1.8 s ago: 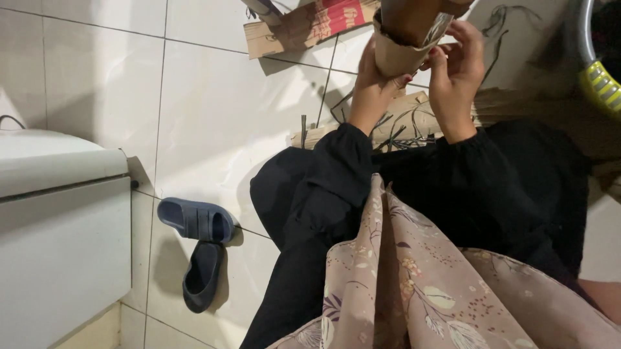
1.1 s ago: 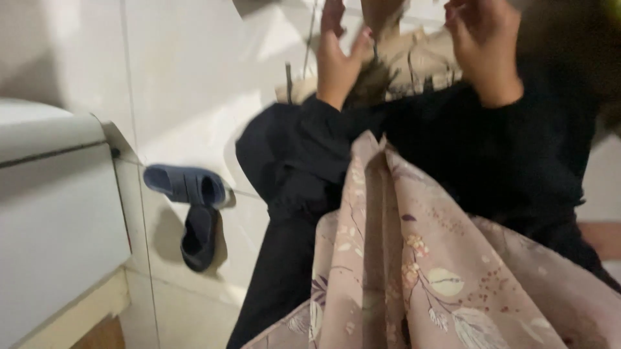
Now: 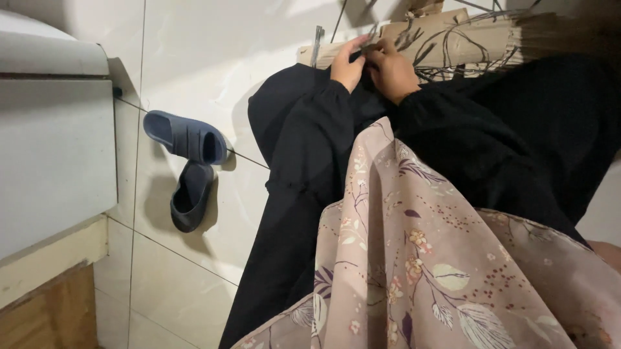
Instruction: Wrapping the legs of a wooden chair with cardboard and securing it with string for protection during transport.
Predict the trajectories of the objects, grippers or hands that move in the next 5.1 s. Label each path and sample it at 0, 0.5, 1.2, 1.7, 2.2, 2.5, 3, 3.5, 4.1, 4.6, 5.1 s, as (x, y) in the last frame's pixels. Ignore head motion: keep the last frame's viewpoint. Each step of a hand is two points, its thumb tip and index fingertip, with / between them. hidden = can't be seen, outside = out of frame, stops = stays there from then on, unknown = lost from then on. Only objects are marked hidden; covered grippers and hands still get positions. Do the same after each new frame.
dark string piece: (367, 45) (400, 45) (468, 0) outside outside outside outside outside outside outside outside
left hand: (362, 57)/(367, 37) (387, 51)/(388, 37) outside outside (461, 0)/outside (423, 22)/(423, 1) outside outside outside outside outside
right hand: (370, 66)/(368, 54) (418, 34)/(408, 30) (487, 4)/(478, 12) outside/(489, 14) outside outside outside outside outside outside outside

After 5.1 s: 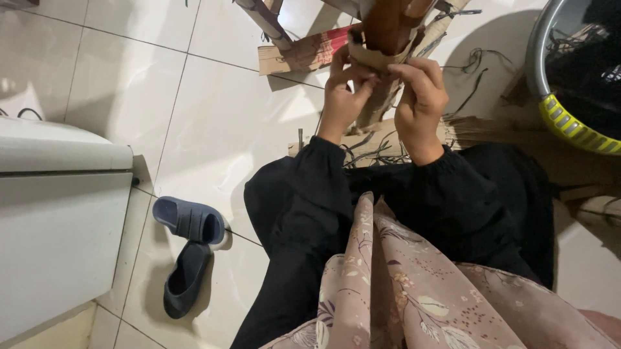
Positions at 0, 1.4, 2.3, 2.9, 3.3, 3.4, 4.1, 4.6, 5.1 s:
dark string piece: (382, 77) (392, 84) (403, 82) (392, 72) (395, 73) (398, 74) (398, 81) (393, 62) (395, 63)
left hand: (374, 77)/(375, 80) (379, 83)/(387, 76) (400, 82)/(409, 73) (389, 68)/(382, 52) (386, 84)/(379, 62) (386, 86)/(382, 70) (397, 88)/(398, 81) (364, 73)/(376, 82) (395, 72)/(384, 66)
right hand: (413, 71)/(393, 68) (400, 90)/(390, 87) (401, 98)/(408, 90) (404, 74)/(396, 74) (410, 72)/(406, 78) (405, 72)/(404, 82) (403, 73)/(403, 80) (438, 45)/(433, 52) (427, 43)/(422, 52)

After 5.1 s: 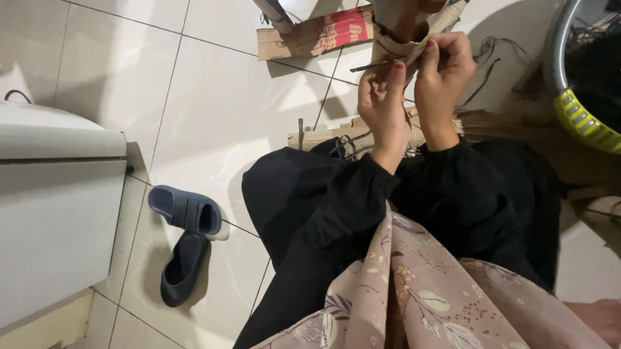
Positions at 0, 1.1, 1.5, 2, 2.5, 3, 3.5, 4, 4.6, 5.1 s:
dark string piece: (400, 59) (425, 59) (409, 63) (404, 63) (409, 56) (405, 56) (405, 59) (401, 65) (398, 54) (398, 54)
left hand: (399, 69)/(388, 61) (411, 69)/(412, 54) (407, 74)/(409, 55) (402, 70)/(404, 59) (397, 77)/(376, 72) (397, 71)/(370, 66) (397, 70)/(396, 67) (393, 77)/(358, 69) (372, 78)/(354, 73) (316, 159)/(324, 154)
right hand: (435, 39)/(428, 48) (426, 72)/(429, 81) (416, 72)/(416, 67) (413, 62)/(414, 67) (421, 57)/(414, 58) (418, 59)/(414, 62) (409, 61)/(409, 70) (410, 62)/(407, 68) (424, 61)/(446, 43) (371, 147)/(369, 143)

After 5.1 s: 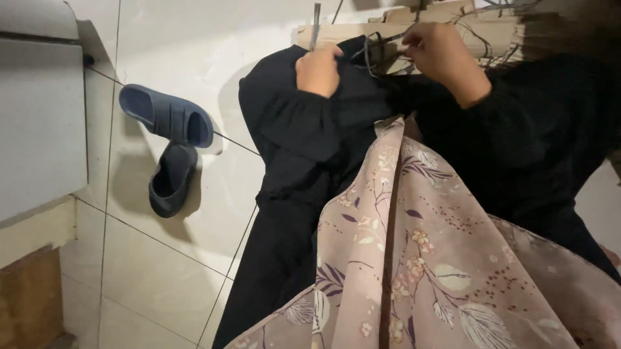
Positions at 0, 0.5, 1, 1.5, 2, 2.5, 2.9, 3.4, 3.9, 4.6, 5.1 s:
dark string piece: (386, 41) (361, 51) (401, 49) (485, 50) outside outside outside outside outside outside outside
left hand: (332, 59)/(342, 54) (360, 66)/(367, 59) (371, 53)/(381, 66) (435, 40)/(440, 37) outside/(418, 4) outside outside outside outside (431, 14)/(435, 24) outside
right hand: (408, 47)/(407, 41) (356, 49)/(362, 49) (435, 45)/(446, 59) (529, 67)/(539, 62) outside outside outside outside outside outside outside

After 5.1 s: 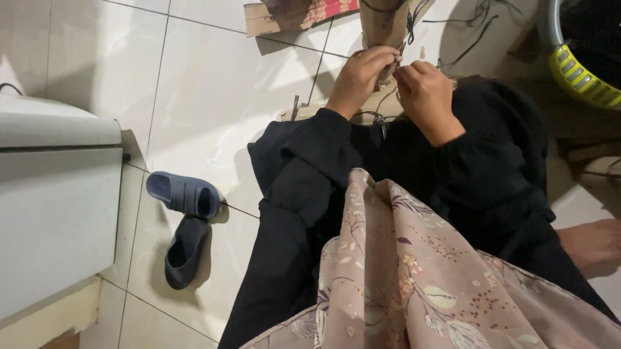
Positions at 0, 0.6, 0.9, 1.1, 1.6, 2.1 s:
dark string piece: (396, 64) (386, 51) (387, 57) (379, 54) (372, 54) (378, 59)
left hand: (386, 64)/(392, 63) (384, 62)/(386, 58) (379, 58)/(381, 51) (375, 57)/(375, 52) (366, 49)/(358, 39) (355, 67)/(368, 70)
right hand: (399, 69)/(403, 80) (395, 60)/(393, 50) (390, 58)/(393, 61) (383, 59)/(382, 57) (386, 55)/(380, 55) (399, 50)/(396, 53)

